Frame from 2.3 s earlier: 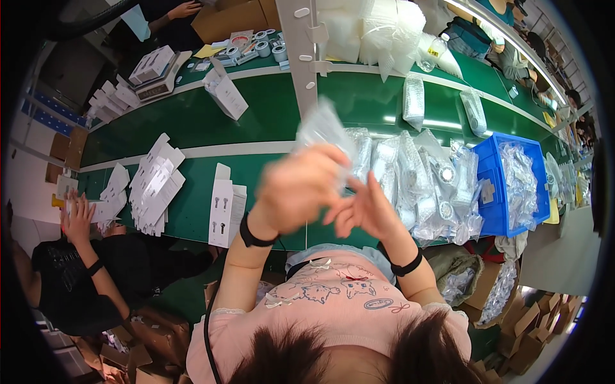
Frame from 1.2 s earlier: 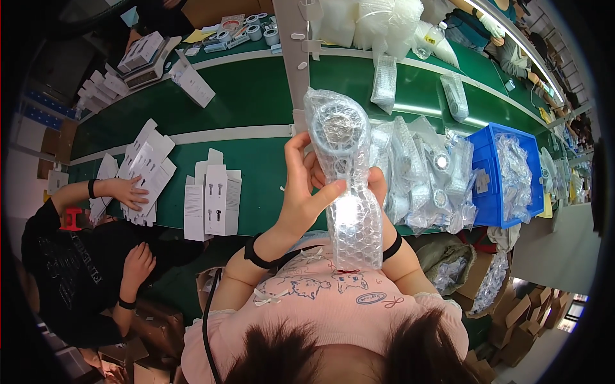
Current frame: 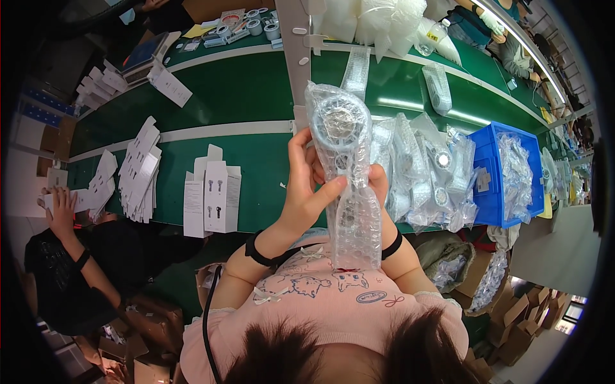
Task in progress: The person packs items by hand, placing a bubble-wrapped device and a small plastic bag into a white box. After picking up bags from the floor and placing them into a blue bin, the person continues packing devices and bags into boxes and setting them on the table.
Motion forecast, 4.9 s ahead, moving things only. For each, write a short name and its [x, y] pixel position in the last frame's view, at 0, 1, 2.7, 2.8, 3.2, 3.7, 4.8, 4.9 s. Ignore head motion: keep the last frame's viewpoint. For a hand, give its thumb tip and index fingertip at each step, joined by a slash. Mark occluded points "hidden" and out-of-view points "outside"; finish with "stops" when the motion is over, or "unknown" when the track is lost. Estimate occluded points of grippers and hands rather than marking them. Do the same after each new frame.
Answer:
bubble-wrapped handheld fan: [346, 175] [305, 191] [300, 197] [300, 197] [300, 197] [300, 197] [308, 138] [298, 134]
bubble-wrapped handheld fan: [356, 73] [356, 73] [356, 73] [356, 73] [356, 73] [312, 169] [311, 175] [311, 175]
bubble-wrapped handheld fan: [437, 89] [437, 89] [368, 133] [364, 134] [352, 144] stops
white product box: hidden [235, 146] [264, 134] [265, 134] [253, 141] [236, 154] [271, 178] [276, 172]
left hand: [344, 178]/[316, 127] [254, 163]/[218, 150] [274, 151]/[247, 133] [274, 151]/[247, 133] [262, 157]/[235, 139] [253, 168]/[224, 154] [295, 180]/[267, 162] [293, 182]/[264, 167]
right hand: [360, 167]/[331, 149] [302, 194]/[307, 163] [374, 160]/[374, 139] [365, 161]/[361, 141] [310, 214]/[300, 216] [333, 173]/[320, 153] [331, 126]/[346, 111] [317, 125]/[331, 109]

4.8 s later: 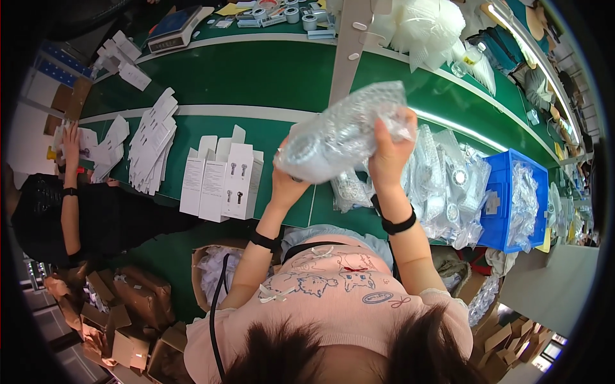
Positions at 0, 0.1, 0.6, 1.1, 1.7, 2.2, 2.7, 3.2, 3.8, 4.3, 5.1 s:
bubble-wrapped handheld fan: [341, 134] [333, 129] [289, 163] [296, 164] [296, 164] hidden hidden hidden hidden hidden hidden
bubble-wrapped handheld fan: [350, 187] [350, 187] [350, 187] [350, 187] [350, 187] [350, 187] [350, 187] [350, 187] [350, 187] [350, 187] [386, 136]
white product box: [293, 168] [298, 163] [281, 159] [292, 159] [292, 163] [296, 163] [290, 162] [302, 159] [390, 55] [292, 36] [292, 36]
white product box: [242, 179] [242, 179] [242, 179] [242, 179] [242, 179] [242, 179] [242, 179] [258, 161] [294, 191] [297, 178] [331, 172]
small clear accessory bag: hidden hidden hidden hidden hidden [299, 153] [293, 166] [306, 162] [393, 59] hidden hidden
left hand: [317, 174]/[293, 151] [315, 176]/[288, 156] [293, 185]/[264, 163] [291, 173]/[287, 164] [284, 163]/[278, 158] [278, 152]/[274, 149] [278, 160]/[276, 153] [277, 191]/[265, 163] [301, 184]/[286, 156] [304, 183]/[294, 146] [333, 194]/[325, 166]
right hand: [370, 126]/[386, 114] [356, 122]/[373, 110] [308, 169]/[300, 155] [358, 186]/[359, 180] [356, 189]/[362, 189] [323, 155]/[330, 152] [304, 190]/[292, 174] [319, 189]/[320, 138] [383, 67]/[404, 52] [332, 158]/[339, 140] [392, 138]/[415, 131]

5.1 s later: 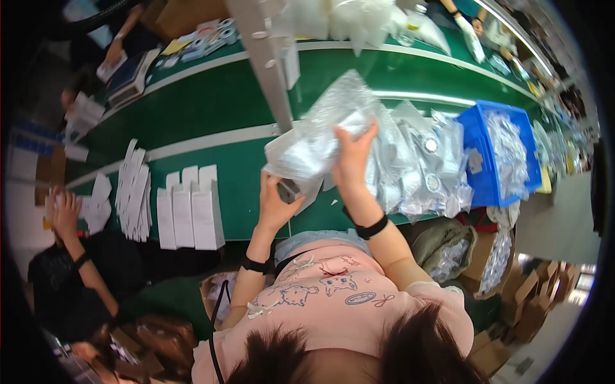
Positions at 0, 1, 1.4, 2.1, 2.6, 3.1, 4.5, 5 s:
bubble-wrapped handheld fan: [327, 130] [292, 179] [293, 173] hidden hidden hidden hidden hidden
bubble-wrapped handheld fan: [336, 142] [336, 142] [336, 142] [336, 142] [336, 142] [336, 142] [331, 118] [268, 179]
white product box: [293, 178] [290, 176] [290, 168] [278, 168] [283, 170] [331, 41] [305, 43] [305, 43]
white product box: [207, 213] [207, 213] [207, 213] [207, 213] [232, 202] [279, 212] [291, 163] [267, 182]
small clear accessory bag: hidden [444, 128] [412, 94] [289, 172] [288, 174] [336, 38] hidden hidden
left hand: [302, 198]/[285, 174] [294, 199]/[274, 177] [288, 185]/[279, 184] [278, 179]/[274, 179] [243, 208]/[231, 183] [288, 205]/[266, 176] [305, 178]/[275, 158] [282, 198]/[248, 182]
right hand: [338, 128]/[363, 114] [436, 123]/[436, 117] [415, 98]/[422, 81] [298, 205]/[291, 193] [300, 196]/[291, 150] [327, 56]/[350, 27] [332, 122]/[366, 99] [463, 154]/[470, 147]

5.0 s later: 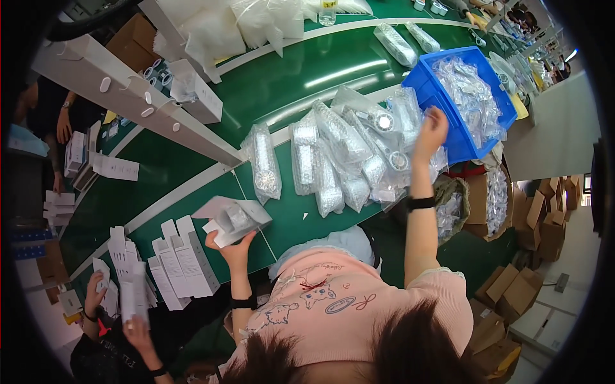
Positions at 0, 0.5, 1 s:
white product box: [234, 221] [237, 218] [244, 212]
small clear accessory bag: hidden [441, 118] [244, 210]
left hand: [253, 229]/[216, 228] [256, 231]/[217, 223] [236, 218]/[229, 214]
right hand: [423, 120]/[428, 111] [440, 116]/[448, 112] [268, 202]/[257, 195]

